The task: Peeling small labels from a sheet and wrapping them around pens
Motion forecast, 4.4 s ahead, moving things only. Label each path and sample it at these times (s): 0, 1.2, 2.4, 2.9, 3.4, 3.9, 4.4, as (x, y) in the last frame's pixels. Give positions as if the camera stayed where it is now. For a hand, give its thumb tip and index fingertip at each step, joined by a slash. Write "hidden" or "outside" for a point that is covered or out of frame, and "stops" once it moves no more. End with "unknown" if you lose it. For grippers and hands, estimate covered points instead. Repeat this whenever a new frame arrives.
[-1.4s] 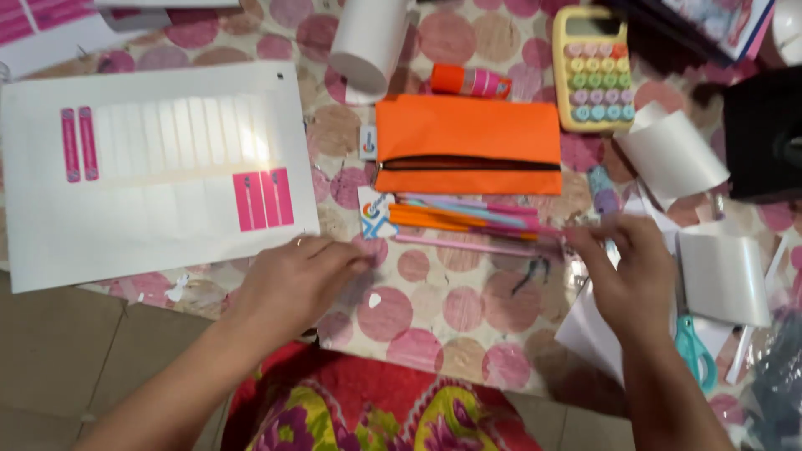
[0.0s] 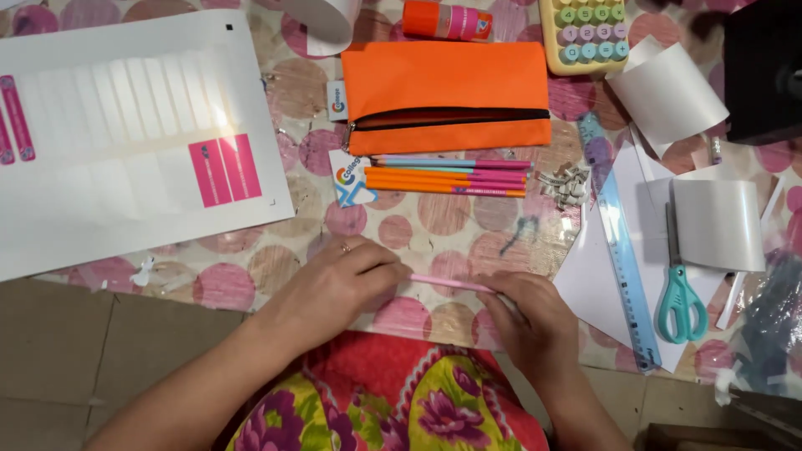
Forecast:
white label sheet: (125, 140) (72, 148) (125, 202) (141, 198) (160, 202) (166, 195) (198, 175)
pink name label: (209, 173) (209, 173) (230, 231) (232, 235) (235, 237) (229, 234) (257, 202)
left hand: (387, 289)/(402, 276) (201, 316)/(240, 287) (197, 302)/(210, 280) (196, 304)/(209, 282) (198, 307)/(205, 278) (188, 307)/(198, 279) (188, 285)/(213, 278)
right hand: (479, 299)/(483, 285) (263, 229)/(226, 209) (198, 293)/(194, 283) (202, 296)/(197, 283) (216, 296)/(208, 283) (205, 297)/(201, 284) (228, 203)/(222, 206)

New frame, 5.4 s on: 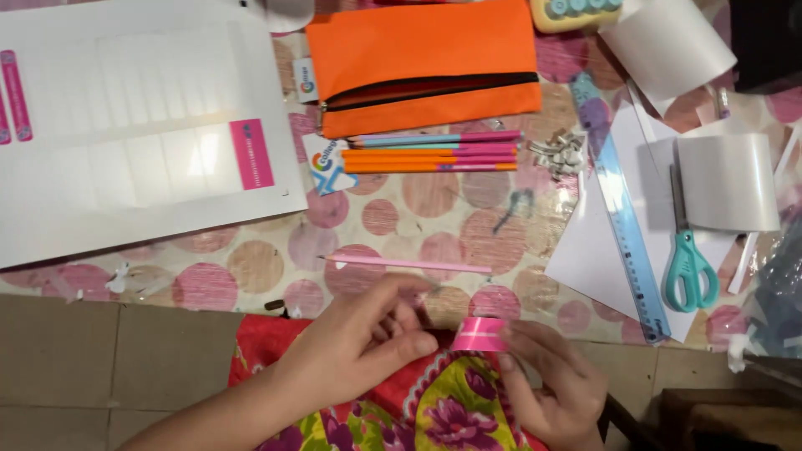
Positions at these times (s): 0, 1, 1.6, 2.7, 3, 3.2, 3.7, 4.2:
light pink pencil: (407, 264) (425, 263) (417, 257) (418, 258) (421, 256) stops
pink name label: (480, 335) (505, 321) (475, 291) (471, 267) stops
left hand: (429, 338)/(435, 292) (418, 282)/(417, 262) (452, 286)/(472, 257) (439, 273)/(456, 259) (438, 267)/(455, 258) (439, 267)/(455, 257) stops
right hand: (508, 356)/(510, 337) (532, 311)/(539, 308) (493, 316)/(531, 282) (494, 282)/(532, 294) (494, 282)/(512, 287) (495, 281)/(502, 278) (494, 280)/(495, 281) (495, 277)/(489, 267)

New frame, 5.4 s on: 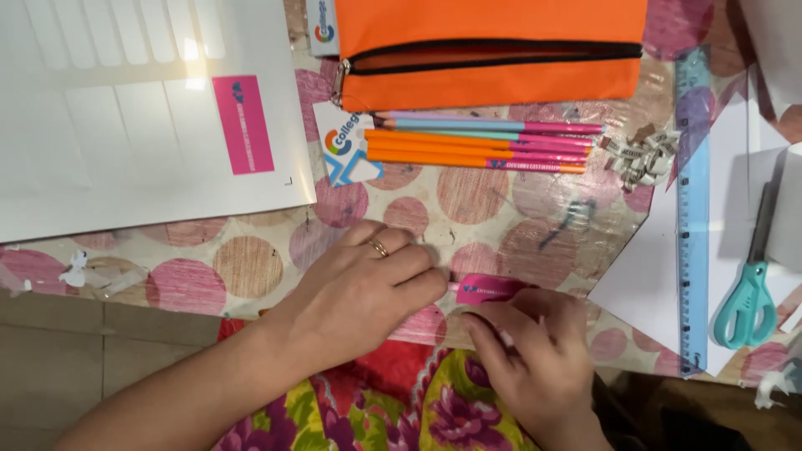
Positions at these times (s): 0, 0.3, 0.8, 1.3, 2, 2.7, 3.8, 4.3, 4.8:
light pink pencil: (424, 287) (425, 287) (425, 286) (426, 285) (430, 283) (428, 282) (457, 303) (464, 315) (459, 307)
pink name label: (491, 291) (491, 287) (492, 284) (493, 285) (491, 290) (493, 290) (517, 315) (523, 313) (523, 303)
left hand: (428, 282)/(440, 278) (424, 281)/(441, 277) (424, 285)/(442, 277) (425, 282)/(441, 277) (420, 283)/(442, 276) (420, 283)/(444, 277) (447, 306)/(461, 289) (461, 316)/(466, 319) (461, 311)/(498, 305)
right hand: (470, 321)/(486, 305) (465, 307)/(469, 293) (473, 309)/(470, 294) (461, 316)/(464, 301) (486, 325)/(483, 300) (513, 320)/(504, 294) (530, 346)/(537, 329) (533, 330)/(541, 324) (531, 317)/(534, 317)

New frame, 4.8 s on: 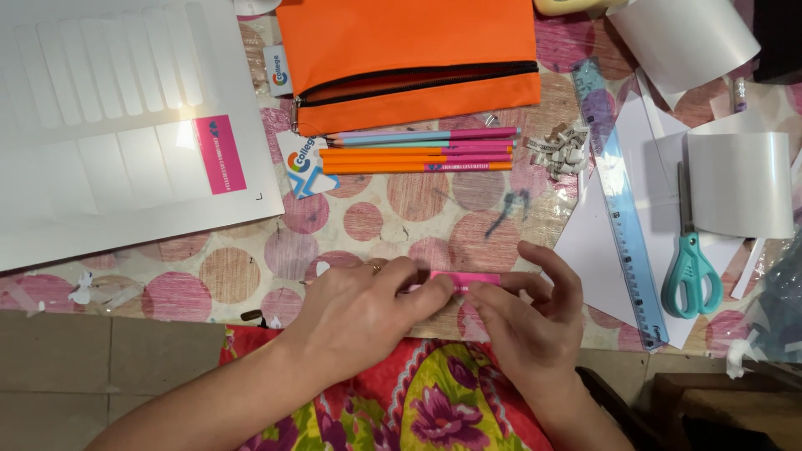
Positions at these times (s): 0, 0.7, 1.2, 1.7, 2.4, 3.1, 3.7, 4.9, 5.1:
light pink pencil: (407, 287) (409, 298) (411, 305) (413, 297) (407, 299) (401, 297) (394, 309) (415, 252) (421, 195)
pink name label: (466, 281) (460, 302) (467, 308) (470, 300) (467, 303) (472, 306) (468, 317) (487, 253) (492, 206)
left hand: (413, 294)/(442, 283) (419, 300)/(441, 284) (425, 304)/(440, 294) (416, 304)/(439, 289) (432, 301)/(436, 291) (430, 303)/(440, 298) (433, 307)/(418, 318) (344, 260)/(346, 253) (298, 222)/(284, 216)
right hand: (478, 295)/(476, 291) (456, 301)/(468, 297) (479, 305)/(479, 305) (507, 287)/(488, 302) (511, 300)/(486, 292) (479, 309)/(474, 292) (460, 313)/(469, 301) (503, 256)/(511, 245) (483, 218)/(503, 194)

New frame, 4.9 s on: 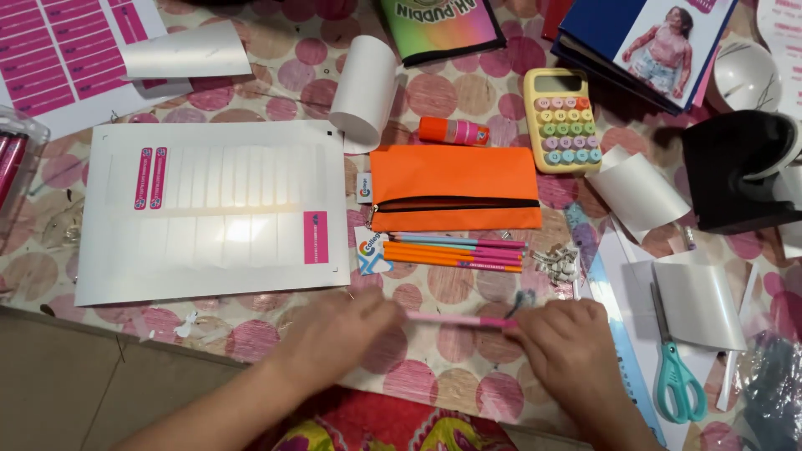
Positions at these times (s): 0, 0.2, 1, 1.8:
light pink pencil: (441, 319) (449, 276) (451, 277) hidden
pink name label: (497, 323) (502, 289) (498, 286) hidden
orange zippered pencil case: (454, 188) (454, 188) (463, 167) (402, 65)
bunch of orange and blue pencils: (454, 252) (454, 252) (454, 252) (437, 220)
left hand: (385, 320)/(388, 313) (358, 284)/(351, 277) (404, 175)/(421, 138) (294, 114)/(300, 51)
right hand: (510, 329)/(516, 321) (495, 299)/(510, 282) (530, 154)/(528, 138) (458, 240)/(436, 210)

